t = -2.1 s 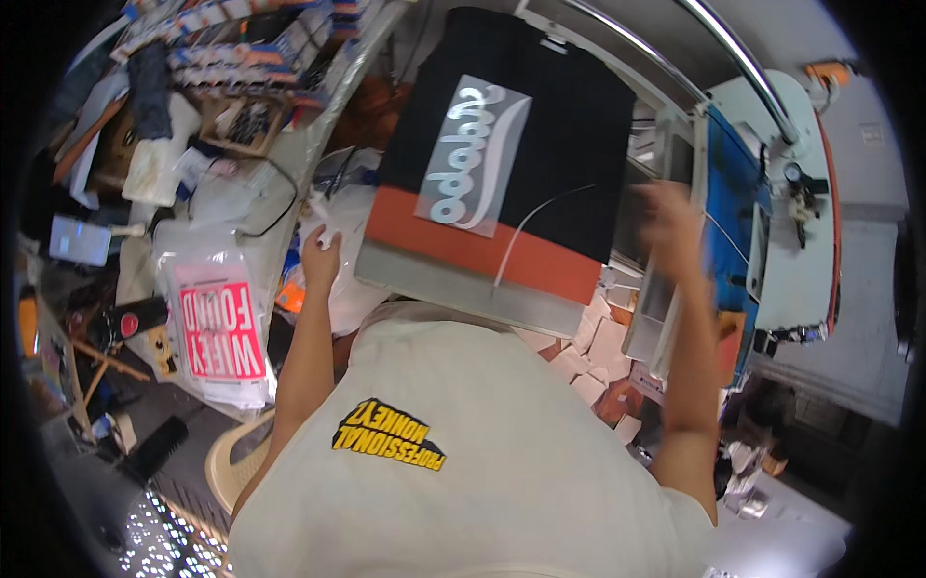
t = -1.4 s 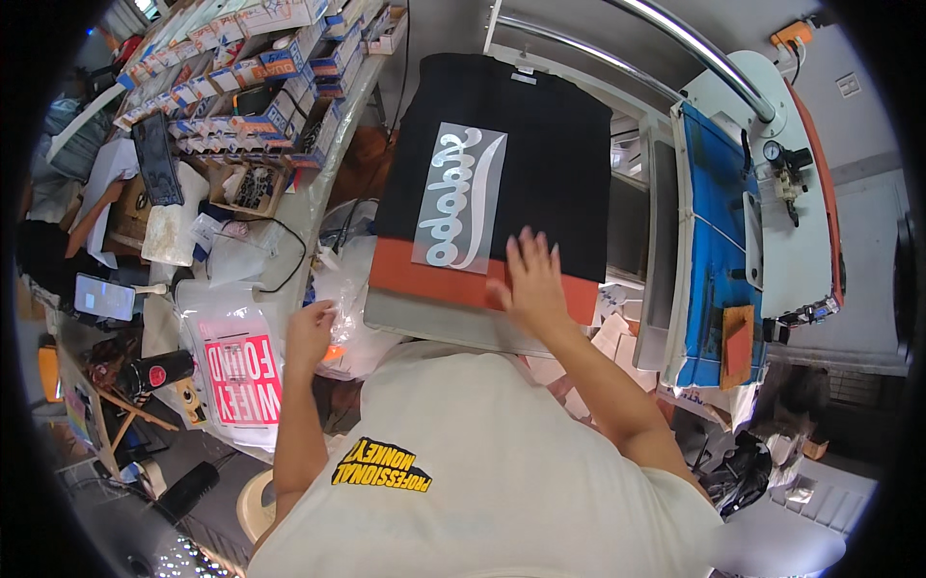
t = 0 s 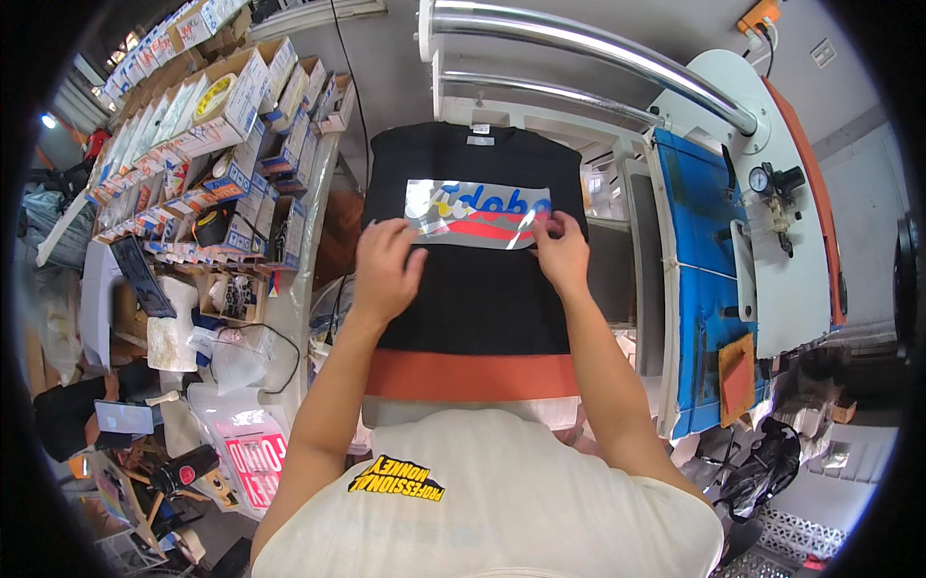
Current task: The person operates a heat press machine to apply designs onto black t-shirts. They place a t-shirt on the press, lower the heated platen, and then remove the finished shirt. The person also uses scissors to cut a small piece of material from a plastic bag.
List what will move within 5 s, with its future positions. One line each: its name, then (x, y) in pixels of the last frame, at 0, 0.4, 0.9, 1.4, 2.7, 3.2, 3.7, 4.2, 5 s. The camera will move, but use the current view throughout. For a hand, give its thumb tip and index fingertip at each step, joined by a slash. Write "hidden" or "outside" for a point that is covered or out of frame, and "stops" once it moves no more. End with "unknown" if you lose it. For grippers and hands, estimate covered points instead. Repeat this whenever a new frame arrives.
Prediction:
left hand: (420, 253)/(414, 231) (438, 276)/(427, 244) (429, 265)/(407, 230) (425, 267)/(408, 235) (427, 264)/(412, 234) (423, 262)/(409, 237) (367, 183)/(373, 185) (355, 176)/(359, 174) (402, 255)/(398, 236)
right hand: (539, 222)/(551, 214) (527, 269)/(546, 245) (534, 254)/(550, 236) (528, 261)/(547, 241) (537, 260)/(552, 239) (534, 258)/(548, 238) (582, 197)/(574, 197) (599, 196)/(596, 194) (549, 263)/(558, 241)

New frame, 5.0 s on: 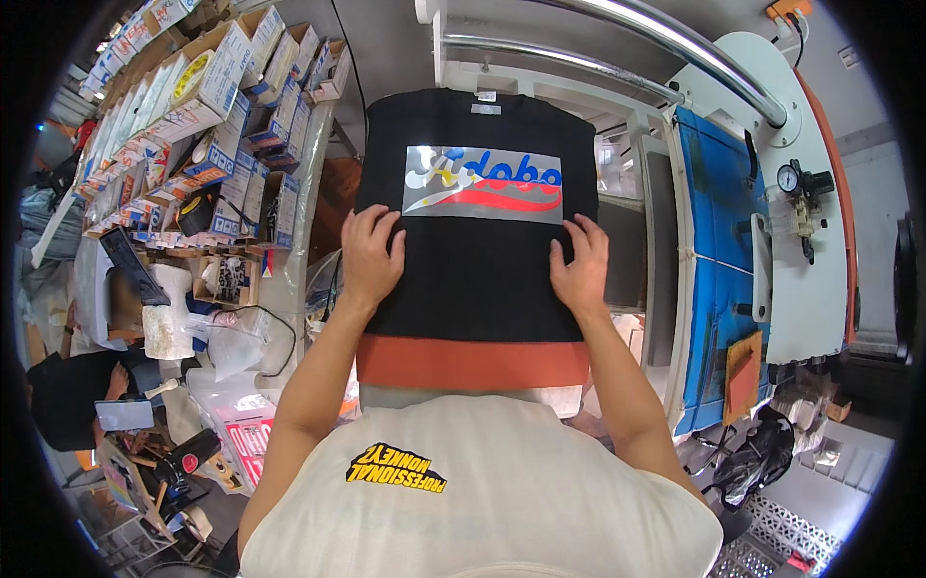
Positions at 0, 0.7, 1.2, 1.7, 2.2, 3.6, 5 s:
blue and white sliding heat press head: (755, 257) (755, 257) (755, 257) (750, 264) (633, 288) hidden hidden
left hand: (400, 234)/(396, 214) (404, 237)/(409, 214) (339, 247)/(339, 240) (382, 427)/(380, 421) (375, 403)/(378, 403) (500, 567)/(497, 568) (532, 576)/outside
right hand: (558, 245)/(568, 223) (548, 252)/(556, 227) (780, 333)/(786, 331) (774, 341)/(771, 342) (652, 386)/(743, 386) unknown

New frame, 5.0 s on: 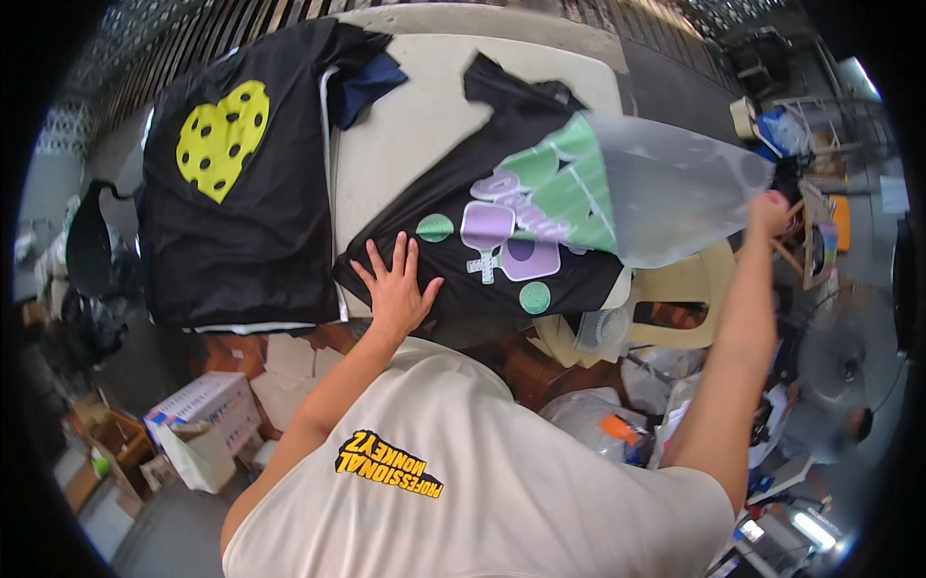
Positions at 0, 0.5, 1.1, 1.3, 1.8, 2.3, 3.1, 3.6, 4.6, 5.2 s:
black t-shirt with green and purple Dink Dunk print: (492, 217) (528, 241) (506, 190) (514, 182) (547, 251) (583, 429) (507, 530) outside outside outside
translucent transfer backing film: (673, 188) (704, 413) (561, 469) (558, 469) (524, 498) hidden hidden hidden hidden hidden
left hand: (438, 279)/(411, 240) (508, 170)/(513, 154) (586, 159)/(580, 142) (610, 166)/(607, 150) (642, 280)/(638, 263) (616, 478)/(613, 464) (589, 473)/(591, 469) outside/(510, 576) outside outside
right hand: (744, 190)/(749, 187) (725, 475)/(727, 470) (547, 495)/(545, 496) (520, 484)/(512, 484) (530, 470)/(521, 467) (568, 434)/(600, 422) outside outside outside outside

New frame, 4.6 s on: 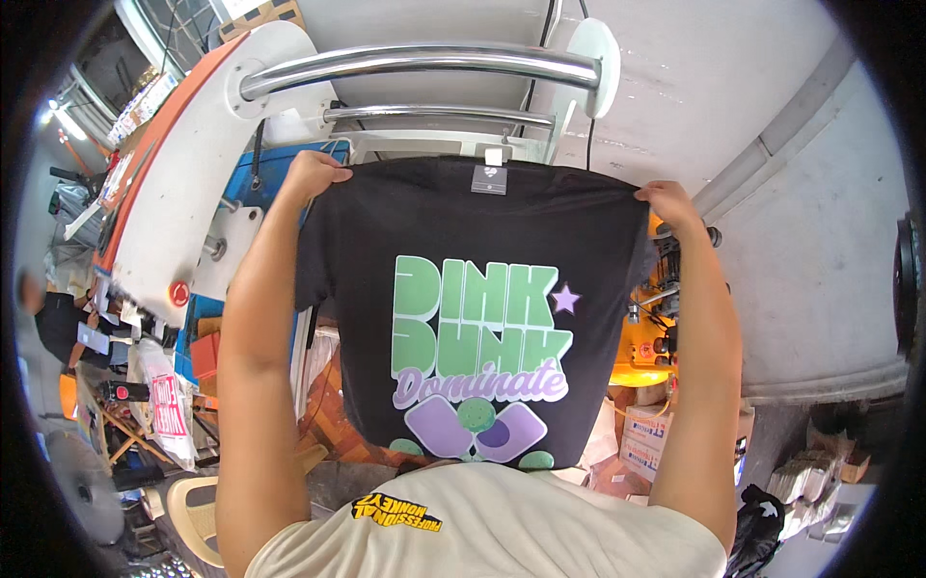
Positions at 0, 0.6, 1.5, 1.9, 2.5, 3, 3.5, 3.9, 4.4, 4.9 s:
black t-shirt with green and purple Dink Dunk print: (477, 318) (490, 312) (490, 312) (490, 313) (498, 120) (401, 55) (502, 259) (499, 50) (494, 315) (484, 332)
left hand: (351, 171)/(342, 170) (386, 210)/(378, 190) (359, 419)/(353, 403) (358, 416)/(368, 411) (168, 131)/(166, 105) unknown
right hand: (644, 200)/(648, 202) (593, 227)/(609, 212) (614, 409)/(620, 407) (614, 442)/(612, 439) (846, 180)/(841, 173) unknown

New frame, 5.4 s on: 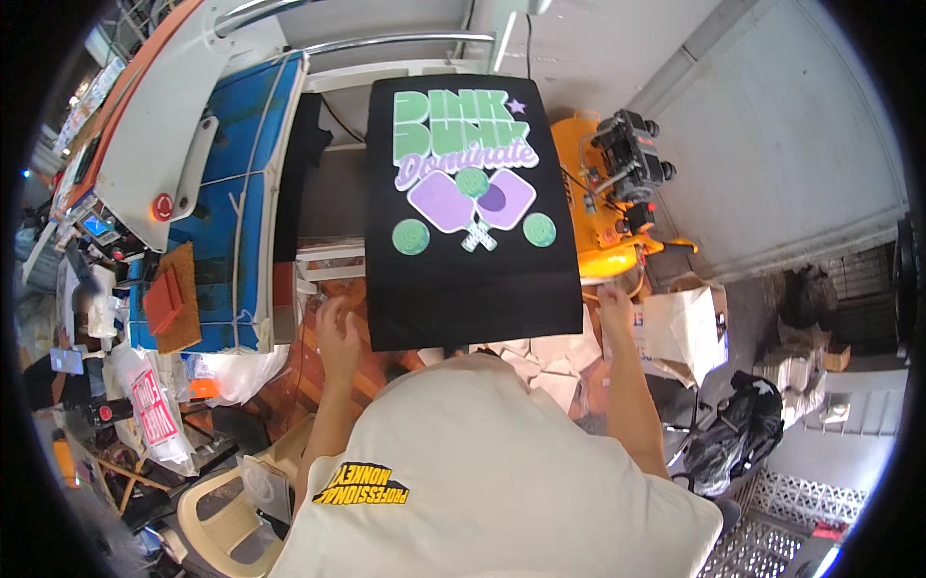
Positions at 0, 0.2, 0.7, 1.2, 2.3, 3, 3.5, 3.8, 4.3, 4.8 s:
Adobo logo transfer sheet: hidden hidden hidden hidden (214, 175) (214, 175) (209, 173) (191, 171) (247, 507) outside
black t-shirt for Adobo logo: (304, 152) (304, 152) (304, 152) (304, 152) (304, 152) (304, 152) (274, 184) (272, 147) (180, 522) outside
blue and white sliding heat press head: (188, 188) (188, 188) (188, 188) (188, 201) (336, 151) (432, 140) (272, 126) stops
left hand: (348, 317)/(339, 298) (381, 305)/(366, 274) (343, 300)/(324, 263) (174, 250)/(155, 260) (297, 475)/(299, 476) (170, 296)/(178, 296) (152, 231)/(157, 234) (108, 259)/(121, 254) outside outside
right hand: (597, 292)/(602, 291) (570, 281)/(594, 265) (538, 306)/(556, 270) (488, 316)/(481, 305) (380, 136)/(487, 114) (544, 154)/(590, 148) (240, 248)/(243, 217) (270, 168)/(276, 153) (115, 474)/(109, 473) (275, 573)/outside

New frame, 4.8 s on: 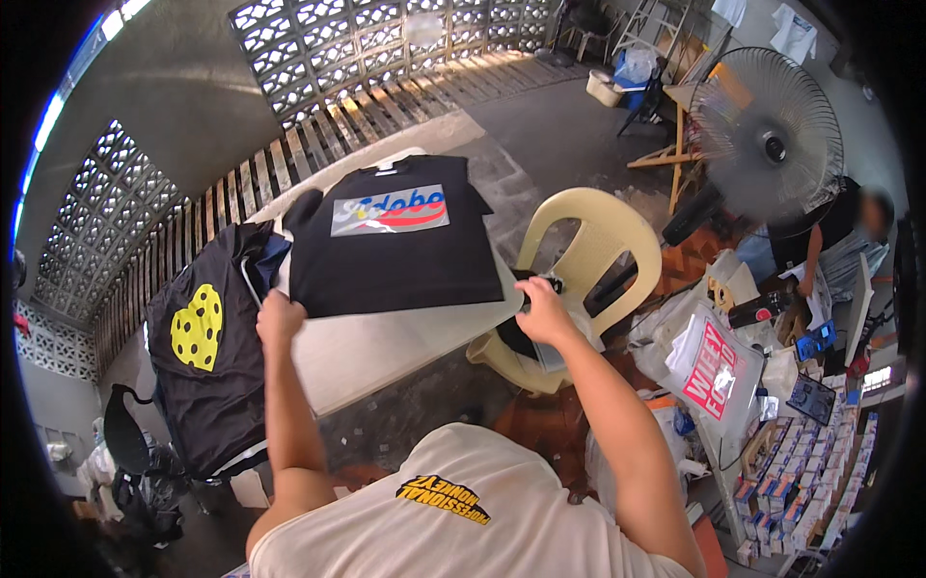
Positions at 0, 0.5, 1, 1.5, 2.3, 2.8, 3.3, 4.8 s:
Adobo logo transfer sheet: (389, 211) (375, 237) stops
black t-shirt for Adobo logo: (394, 243) (414, 250) stops
left hand: (289, 302)/(280, 293) (395, 304)/(383, 281) (663, 413)/(677, 401) (704, 368)/(704, 356) (685, 389)/(698, 370) (671, 329)/(686, 298) (698, 332)/(701, 320) (798, 370)/(797, 367)
right hand: (515, 305)/(512, 286) (707, 446)/(711, 439) (633, 493)/(635, 487) (680, 461)/(676, 458) (695, 418)/(705, 414) unknown

